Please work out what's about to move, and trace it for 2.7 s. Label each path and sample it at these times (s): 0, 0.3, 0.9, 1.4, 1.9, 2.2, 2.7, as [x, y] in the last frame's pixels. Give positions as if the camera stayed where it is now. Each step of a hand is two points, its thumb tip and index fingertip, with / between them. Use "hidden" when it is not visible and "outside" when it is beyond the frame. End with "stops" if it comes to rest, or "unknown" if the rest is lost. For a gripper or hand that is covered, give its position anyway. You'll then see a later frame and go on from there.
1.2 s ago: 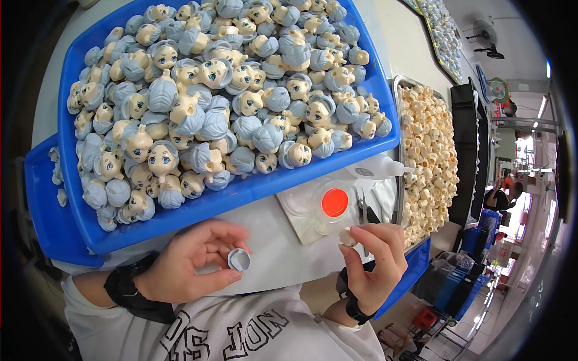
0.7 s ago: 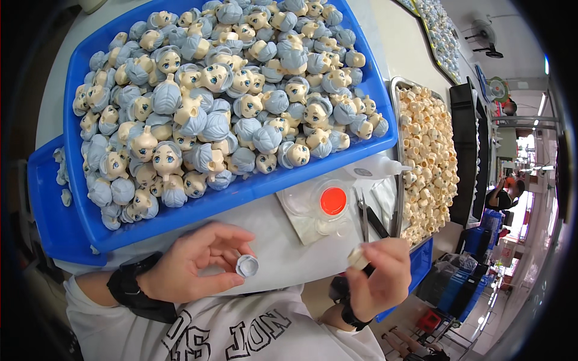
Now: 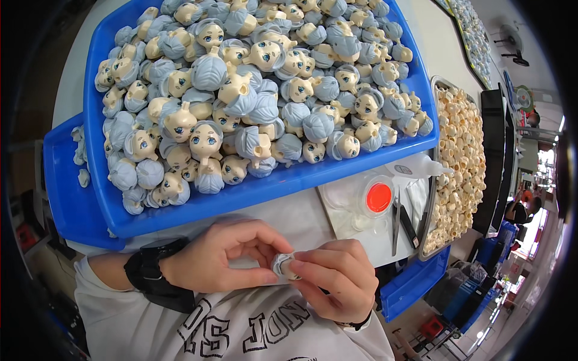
light blue doll hair piece: [281, 264] [276, 266] [281, 278] [288, 293] [286, 291] [299, 302] [298, 300]
cream doll face piece: [291, 269] [284, 267] [286, 275] [289, 279] [282, 276] [285, 300] [287, 293]
left hand: [270, 285]/[287, 252] [267, 281]/[283, 228] [272, 278]/[295, 227] [267, 289]/[307, 246] [260, 295]/[296, 256] [270, 311]/[296, 279] [278, 319]/[300, 271]
right hand: [298, 277]/[298, 262] [282, 280]/[291, 253] [264, 287]/[289, 256] [293, 319]/[334, 271] [283, 279]/[303, 250] [279, 273]/[286, 251] [281, 275]/[285, 258]

